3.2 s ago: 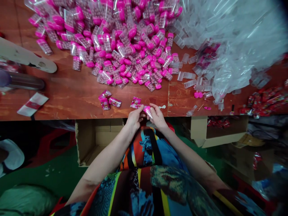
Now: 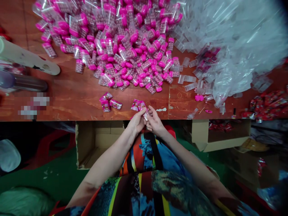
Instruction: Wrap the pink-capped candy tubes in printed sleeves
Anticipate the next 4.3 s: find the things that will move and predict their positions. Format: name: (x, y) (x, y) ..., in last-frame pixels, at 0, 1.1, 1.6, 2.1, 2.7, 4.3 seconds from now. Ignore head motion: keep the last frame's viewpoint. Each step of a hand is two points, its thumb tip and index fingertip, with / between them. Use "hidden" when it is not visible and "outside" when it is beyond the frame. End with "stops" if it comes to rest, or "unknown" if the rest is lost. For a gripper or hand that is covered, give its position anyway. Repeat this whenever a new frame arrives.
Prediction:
pink-capped candy tube: (145, 114) (147, 114) (147, 115) (148, 103) (127, 102) hidden
pink printed sleeve: (143, 108) (145, 109) (144, 112) (147, 102) (128, 103) hidden
left hand: (149, 107)/(148, 110) (151, 106)/(147, 110) (149, 109)/(149, 112) (155, 105)/(152, 111) (135, 98)/(133, 107) (152, 96)/(145, 104)

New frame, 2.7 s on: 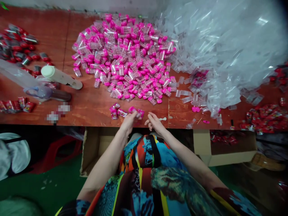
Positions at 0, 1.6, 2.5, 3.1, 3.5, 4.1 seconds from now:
pink printed sleeve: hidden (149, 110) (143, 107) (145, 106) (144, 108) (146, 110)
left hand: (140, 108)/(138, 116) (154, 107)/(147, 113) (143, 105)/(142, 108) (145, 106)/(144, 108) (143, 108)/(143, 109) (147, 111)/(146, 111)
right hand: (148, 116)/(147, 114) (150, 110)/(149, 108) unknown

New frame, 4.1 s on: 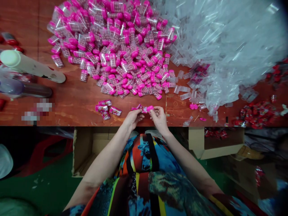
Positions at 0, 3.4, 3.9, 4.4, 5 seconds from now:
pink-capped candy tube: (152, 110) (144, 118) (145, 118) (146, 118) (142, 115)
pink printed sleeve: (142, 109) (140, 114) (143, 115) (144, 116) (142, 114)
left hand: (143, 109)/(142, 110) (140, 111)/(139, 114) (143, 111)/(144, 116) (146, 112)/(146, 118) unknown
right hand: (150, 110)/(153, 109) (143, 119)/(145, 114) (146, 118)/(145, 113) (144, 117)/(145, 113) (144, 119)/(143, 115)

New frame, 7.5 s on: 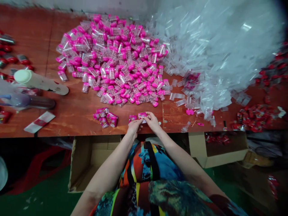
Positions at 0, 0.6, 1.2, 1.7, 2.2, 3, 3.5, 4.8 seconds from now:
pink-capped candy tube: hidden hidden (157, 103) (159, 107) (159, 107) (152, 119) (149, 121) (149, 121)
pink printed sleeve: (143, 116) (147, 114) (145, 110) (152, 105) (149, 108) (144, 112) (144, 113) (141, 114)
left hand: (146, 117)/(142, 121) (149, 113)/(147, 118) (146, 109)/(145, 112) (153, 105)/(150, 106) (151, 105)/(149, 108) (145, 108)/(144, 112) (146, 112)/(146, 115) (148, 114)/(148, 117)
right hand: (143, 117)/(143, 114) (149, 115)/(149, 112) (152, 106)/(154, 105) (154, 111)/(155, 106) (158, 107)/(157, 107) (150, 116)/(149, 118) (147, 121)/(148, 114) (146, 124)/(146, 114)

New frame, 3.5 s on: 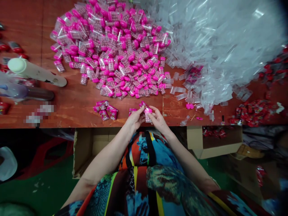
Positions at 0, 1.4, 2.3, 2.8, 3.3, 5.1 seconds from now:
pink-capped candy tube: (148, 115) (148, 114) (147, 115) (146, 116) (144, 114) (111, 102)
pink printed sleeve: (144, 106) (141, 107) (142, 109) (142, 111) (141, 110) (111, 102)

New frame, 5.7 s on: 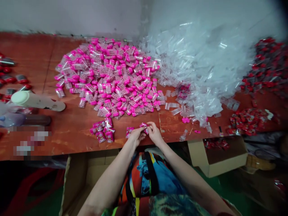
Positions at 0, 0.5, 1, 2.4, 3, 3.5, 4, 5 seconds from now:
pink-capped candy tube: hidden (158, 105) (162, 111) (174, 112) (165, 117) (166, 117) (162, 118) (132, 138)
pink printed sleeve: (144, 127) (141, 123) (148, 112) (158, 110) (158, 112) (160, 114) (159, 115) (132, 138)
left hand: (145, 128)/(144, 129) (141, 124)/(141, 123) (145, 111)/(145, 113) (157, 107)/(156, 111) (163, 105)/(160, 113) (168, 111)/(164, 118) (162, 113)/(163, 121) (133, 134)/(129, 132)
right hand: (145, 127)/(146, 126) (156, 109)/(157, 104) (163, 110)/(162, 114) (172, 119)/(172, 107) (164, 124)/(162, 112) (165, 122)/(163, 107) (160, 122)/(157, 110) (135, 138)/(135, 136)

